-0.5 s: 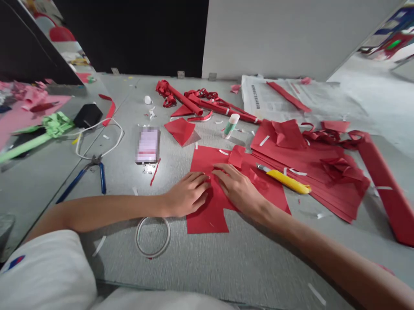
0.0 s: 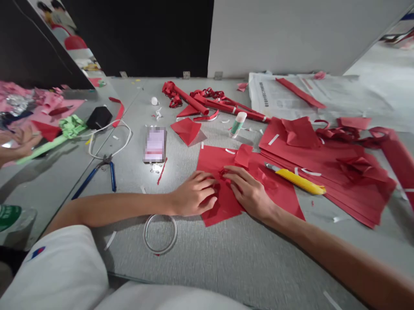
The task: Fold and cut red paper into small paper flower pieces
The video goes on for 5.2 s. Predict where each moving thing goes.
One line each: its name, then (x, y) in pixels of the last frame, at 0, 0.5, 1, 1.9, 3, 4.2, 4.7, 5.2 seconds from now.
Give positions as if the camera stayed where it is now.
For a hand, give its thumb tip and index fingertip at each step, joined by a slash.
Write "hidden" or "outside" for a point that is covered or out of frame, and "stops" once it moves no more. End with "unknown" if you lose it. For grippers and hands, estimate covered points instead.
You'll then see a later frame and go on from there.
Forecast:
small red paper square: (217, 205) (214, 185) (212, 183) (205, 177) (195, 165) (193, 163) (208, 184) (213, 192)
folded red paper piece: (265, 180) (265, 180) (265, 180) (265, 180) (265, 180) hidden (240, 173) (234, 180)
small shiny red ribbon curl: (223, 172) (221, 156) (234, 154) stops
left hand: (212, 195)/(216, 193) (209, 186)/(212, 172) (211, 188)/(214, 175) (204, 189)/(217, 176) (201, 184)/(215, 169) (202, 184)/(213, 174) (207, 188)/(218, 187) (208, 189)/(220, 185)
right hand: (230, 178)/(216, 176) (229, 175)/(215, 164) (229, 177)/(216, 173) (229, 184)/(213, 178) (233, 180)/(221, 170) (231, 181)/(221, 171) (246, 172)/(239, 158) (237, 176)/(231, 173)

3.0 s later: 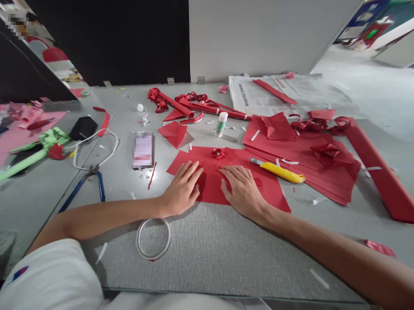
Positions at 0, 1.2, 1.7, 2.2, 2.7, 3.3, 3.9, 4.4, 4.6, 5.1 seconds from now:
small red paper square: (184, 167) (182, 165) (198, 185) (203, 191) (207, 190) (211, 185) stops
folded red paper piece: (252, 178) hidden (227, 171) (222, 177) (227, 172) (214, 174) (214, 165) (222, 167) (225, 166) (227, 150)
left hand: (193, 185)/(204, 169) (193, 185)/(202, 174) (197, 188)/(208, 186) (199, 189)/(209, 185) (198, 190)/(207, 188) (199, 190)/(207, 188) (199, 191)/(208, 188) (196, 189)/(215, 171) stops
right hand: (222, 178)/(210, 170) (219, 179)/(209, 171) (233, 169)/(225, 156) (224, 173)/(218, 171) (223, 177)/(222, 183) (224, 179)/(209, 169) (223, 183)/(206, 180) (222, 185)/(213, 190) (221, 184)/(211, 185) (219, 185)/(207, 183)

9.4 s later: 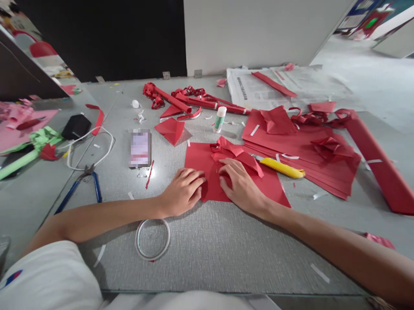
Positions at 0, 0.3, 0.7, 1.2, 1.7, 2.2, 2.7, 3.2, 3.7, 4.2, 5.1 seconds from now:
large red paper sheet: (234, 173) (234, 173) (234, 173) (234, 173) (234, 173) (234, 173) (234, 173) (232, 181) (235, 183) (238, 190) (231, 184)
small red paper square: (210, 183) (210, 183) (210, 183) (210, 183) (210, 183) (210, 183) (203, 190) (204, 218) (201, 221) (200, 231) hidden
folded red paper piece: (229, 147) (229, 147) (229, 147) (229, 147) (229, 147) (229, 147) (226, 146) (240, 144) (259, 127) (259, 133) (259, 133)
small shiny red ribbon curl: (213, 147) (213, 147) (213, 147) (213, 147) (213, 147) (213, 147) (213, 147) (212, 154) (237, 138) stops
left hand: (198, 185)/(207, 181) (198, 185)/(207, 182) (197, 185)/(207, 182) (196, 186)/(208, 182) (197, 186)/(208, 181) (197, 186)/(207, 181) (199, 186)/(203, 187) (204, 196)/(204, 200) (206, 197)/(206, 201) (205, 211)/(210, 214) (202, 192)/(207, 184)
right hand: (220, 175)/(212, 174) (221, 176)/(212, 174) (222, 176)/(221, 178) (217, 176)/(222, 178) (220, 174)/(215, 179) (235, 164)/(234, 175) (234, 161)/(226, 150) (223, 171)/(212, 161) (240, 150)/(238, 139) (229, 161)/(220, 150) (219, 180)/(211, 178)

